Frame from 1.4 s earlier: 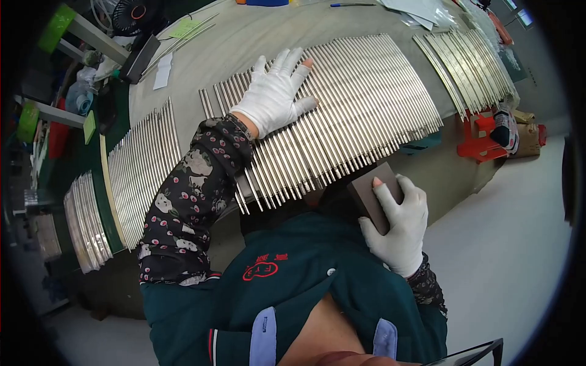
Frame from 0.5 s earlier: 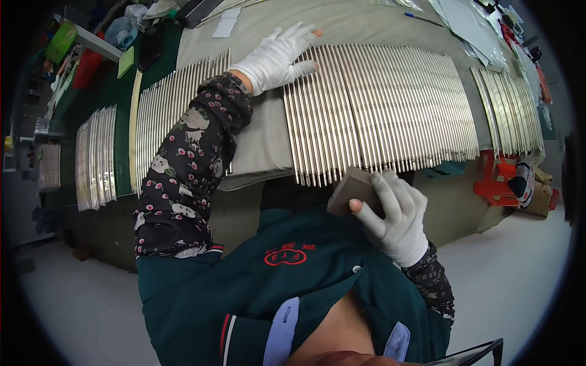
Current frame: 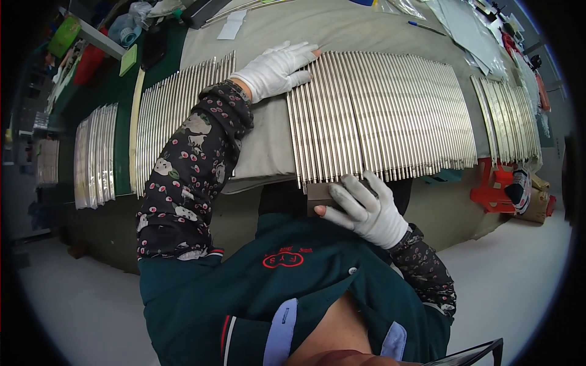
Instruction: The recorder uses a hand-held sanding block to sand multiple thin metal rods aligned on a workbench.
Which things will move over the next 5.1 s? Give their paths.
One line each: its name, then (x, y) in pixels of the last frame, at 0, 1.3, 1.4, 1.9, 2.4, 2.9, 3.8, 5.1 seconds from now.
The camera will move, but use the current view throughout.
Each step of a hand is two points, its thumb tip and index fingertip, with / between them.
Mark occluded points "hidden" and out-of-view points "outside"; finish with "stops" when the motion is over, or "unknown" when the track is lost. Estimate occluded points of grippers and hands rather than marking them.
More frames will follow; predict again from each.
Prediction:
brown sanding block: (325, 199) (339, 201) (338, 202) (340, 202) (349, 203) (364, 168) (393, 178) (417, 136)
left hand: (308, 76)/(320, 50) (297, 65)/(316, 45) (296, 67)/(317, 45) (300, 64)/(319, 43) (321, 89)/(345, 63) (336, 103)/(353, 75) (281, 60)/(289, 50) (336, 93)/(349, 68)
right hand: (337, 206)/(314, 206) (354, 210)/(335, 208) (355, 211)/(334, 208) (354, 212)/(337, 209) (359, 211)/(349, 207) (361, 194)/(373, 154) (384, 202)/(402, 165) (407, 152)/(429, 125)

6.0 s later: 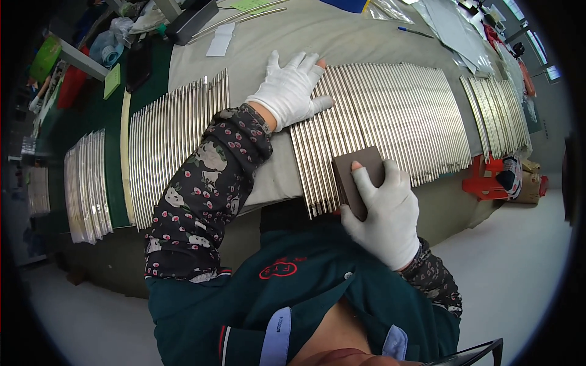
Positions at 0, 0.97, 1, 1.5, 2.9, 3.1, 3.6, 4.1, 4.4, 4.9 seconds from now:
brown sanding block: (358, 178) (341, 143) (342, 156) (349, 174) (352, 221) (335, 214) (342, 215) (409, 181) (411, 186) (401, 194)
right hand: (350, 204)/(359, 161) (336, 178)/(345, 138) (337, 182)/(346, 143) (342, 207)/(348, 161) (371, 229)/(354, 226) (355, 221)/(334, 222) (359, 224)/(344, 222) (402, 209)/(423, 173) (405, 211)/(426, 178) (393, 220)/(413, 183)

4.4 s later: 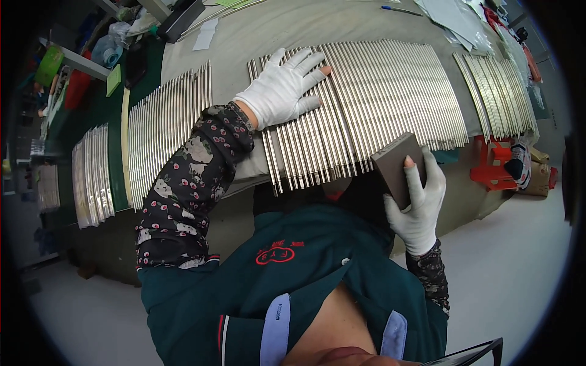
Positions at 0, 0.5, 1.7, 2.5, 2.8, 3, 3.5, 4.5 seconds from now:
brown sanding block: (398, 167) (388, 175) (349, 167) (379, 190) (401, 193) (409, 191) (426, 179) (475, 49)
left hand: (316, 100)/(326, 66) (313, 102)/(324, 67) (321, 91)/(303, 50) (328, 88)/(309, 49) (325, 95)/(325, 54) (342, 108)/(359, 68) (333, 117)/(357, 74) (298, 167)/(279, 120)
right hand: (395, 195)/(411, 156) (382, 204)/(397, 162) (345, 198)/(353, 157) (372, 222)/(382, 178) (390, 222)/(406, 182) (396, 221)/(416, 182) (409, 209)/(428, 170) (480, 225)/(497, 190)

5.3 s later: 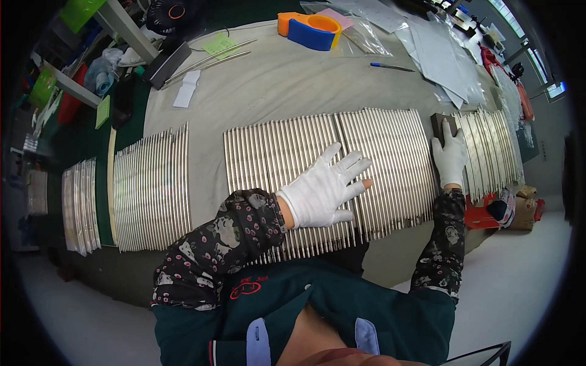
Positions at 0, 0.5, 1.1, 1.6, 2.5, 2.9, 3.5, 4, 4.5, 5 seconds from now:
brown sanding block: (443, 129) (378, 116) (333, 116) (368, 107) (417, 126) stops
large bunch of thin metal rods: (298, 183) (300, 183) (295, 185) (293, 184) (297, 186) (298, 197) (304, 202) (298, 201) (371, 160) (297, 73)
left hand: (351, 217)/(365, 183) (355, 221)/(369, 183) (351, 219)/(361, 184) (359, 218)/(371, 178) (277, 138)/(267, 108) (278, 154)/(270, 122) (280, 183)/(294, 135) (273, 241)/(316, 242) (369, 171)/(392, 112) (322, 83)/(310, 46)
right hand: (433, 139)/(448, 122) (377, 133)/(377, 110) (339, 139)/(334, 113) (373, 119)/(371, 101) (288, 145)/(301, 106) (291, 158)/(303, 115) (386, 231)/(377, 253) (324, 254)/(306, 234) (432, 115)/(335, 150) (281, 142)/(290, 117)

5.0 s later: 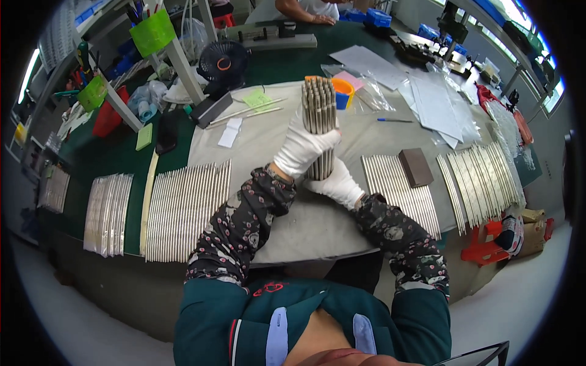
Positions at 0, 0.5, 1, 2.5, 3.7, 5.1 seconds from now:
large bunch of thin metal rods: (319, 128) (309, 208) (290, 216) (292, 212) (292, 212) (310, 223)
small bunch of thin metal rods: (403, 194) (403, 194) (403, 194) (381, 212) (374, 195) (389, 199)
left hand: (337, 136)/(328, 107) (310, 169)/(290, 148) (316, 234)/(327, 200) (365, 254)/(397, 234) (376, 175)/(356, 166) (370, 154)/(372, 132)
right hand: (304, 184)/(311, 164) (299, 242)/(301, 233) (359, 206)/(362, 201) (388, 260)/(382, 267) (371, 233)/(372, 216) (413, 233)/(418, 220)

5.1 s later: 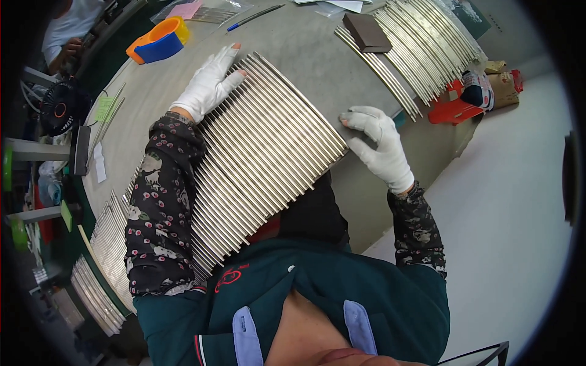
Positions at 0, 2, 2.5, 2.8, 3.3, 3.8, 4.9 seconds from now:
brown sanding block: (367, 33) (367, 33) (367, 33) (367, 29) (366, 51) (365, 129) (360, 126)
small bunch of thin metal rods: (284, 124) (296, 128) (296, 129) (296, 130) (295, 128) (291, 126) (296, 128)
single thin metal rod: (305, 99) (305, 99) (305, 99) (305, 99) (305, 99) (305, 99) (292, 81)
left hand: (245, 74)/(239, 44) (282, 101)/(288, 67) (278, 107)/(283, 70) (281, 107)/(285, 71) (281, 105)/(285, 68) (257, 71)/(247, 58) (269, 44)/(275, 51)
right hand: (348, 143)/(347, 125) (355, 148)/(361, 133) (372, 114)/(378, 98) (358, 36)/(390, 17) (364, 67)/(377, 37) (353, 160)/(375, 111) (342, 160)/(371, 109)

